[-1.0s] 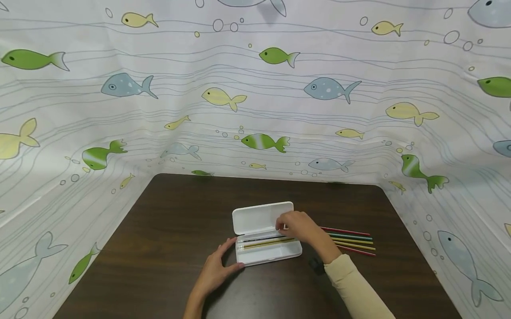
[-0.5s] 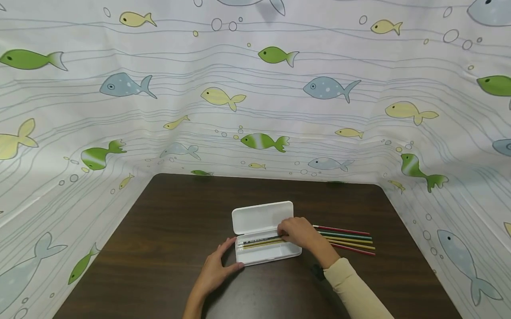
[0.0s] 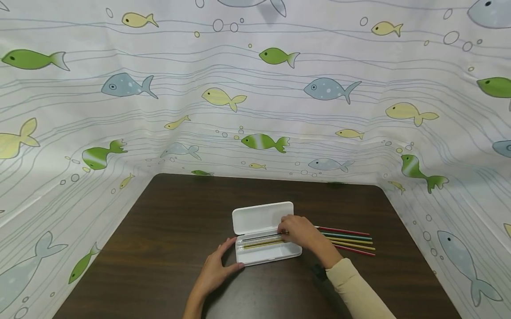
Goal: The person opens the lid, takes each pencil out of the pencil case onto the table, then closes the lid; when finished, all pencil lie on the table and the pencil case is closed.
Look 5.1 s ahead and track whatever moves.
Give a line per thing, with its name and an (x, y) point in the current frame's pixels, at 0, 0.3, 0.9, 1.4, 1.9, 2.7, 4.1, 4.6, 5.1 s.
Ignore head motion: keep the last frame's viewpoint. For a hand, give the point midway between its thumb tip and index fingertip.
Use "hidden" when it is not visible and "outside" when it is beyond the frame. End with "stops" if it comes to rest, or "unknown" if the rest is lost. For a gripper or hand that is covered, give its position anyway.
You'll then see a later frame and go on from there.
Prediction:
dark green pencil: (266, 237) (269, 224) (312, 225) (340, 227) (338, 222) stops
right hand: (277, 239) (283, 227) (326, 229) (359, 234) (356, 229) (351, 229) (311, 225) (271, 232) (277, 241)

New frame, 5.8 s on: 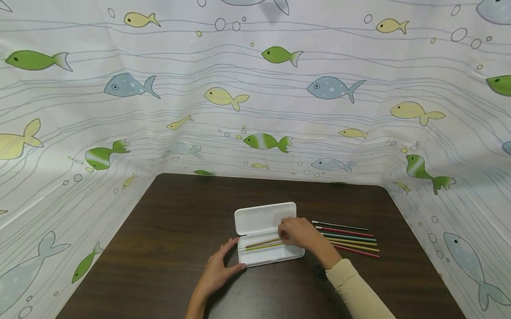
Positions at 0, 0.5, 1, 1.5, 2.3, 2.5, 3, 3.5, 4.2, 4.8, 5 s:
tan yellow pencil: (268, 241) (267, 225) (301, 223) (347, 227) (344, 229) (344, 228) (343, 228) (351, 234) stops
right hand: (280, 241) (284, 226) (317, 227) (369, 236) (357, 238) (356, 237) (355, 237) (325, 228) (279, 240) stops

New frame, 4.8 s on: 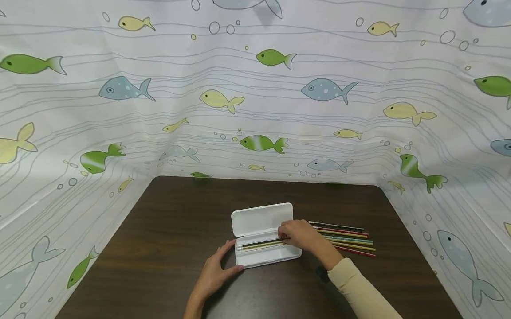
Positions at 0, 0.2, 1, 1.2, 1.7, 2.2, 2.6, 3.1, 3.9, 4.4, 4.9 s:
dark blue pencil: (264, 243) (265, 242) (267, 232) (290, 230) (338, 230) (338, 233) (337, 233) (338, 232) (342, 234) stops
right hand: (279, 243) (278, 244) (285, 233) (308, 235) (360, 242) (355, 241) (354, 241) (353, 239) (277, 232) (274, 241) (274, 244)

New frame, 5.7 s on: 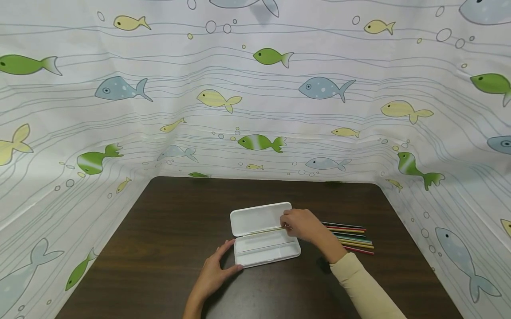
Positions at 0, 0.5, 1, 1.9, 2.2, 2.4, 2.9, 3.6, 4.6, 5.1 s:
yellow pencil: (267, 231) (337, 219) (338, 243) (345, 252) stops
black pencil: hidden hidden hidden hidden hidden hidden (266, 245) (264, 242) (293, 229) (338, 227)
right hand: (284, 232) (353, 227) (354, 254) (342, 246) (300, 237) (285, 241) (281, 239) (280, 244) (312, 233) (366, 240)

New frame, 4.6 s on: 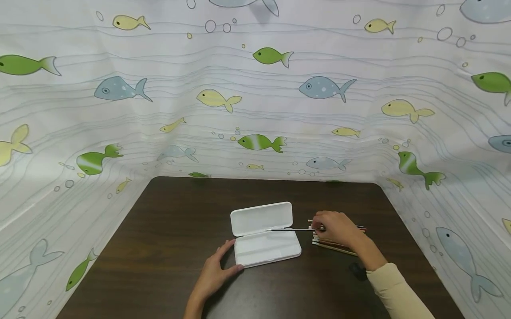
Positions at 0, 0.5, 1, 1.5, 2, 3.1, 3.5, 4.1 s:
white plastic pencil case: (265, 235) (265, 235) (265, 235) (265, 235) (265, 235) (265, 235) (265, 237) (267, 246)
black pencil: (293, 229) (339, 227) (341, 238) (337, 250) (337, 252) hidden hidden (358, 259)
right hand: (313, 233) (367, 240) (366, 248) (360, 263) (360, 266) (284, 207) (286, 209) (295, 248)

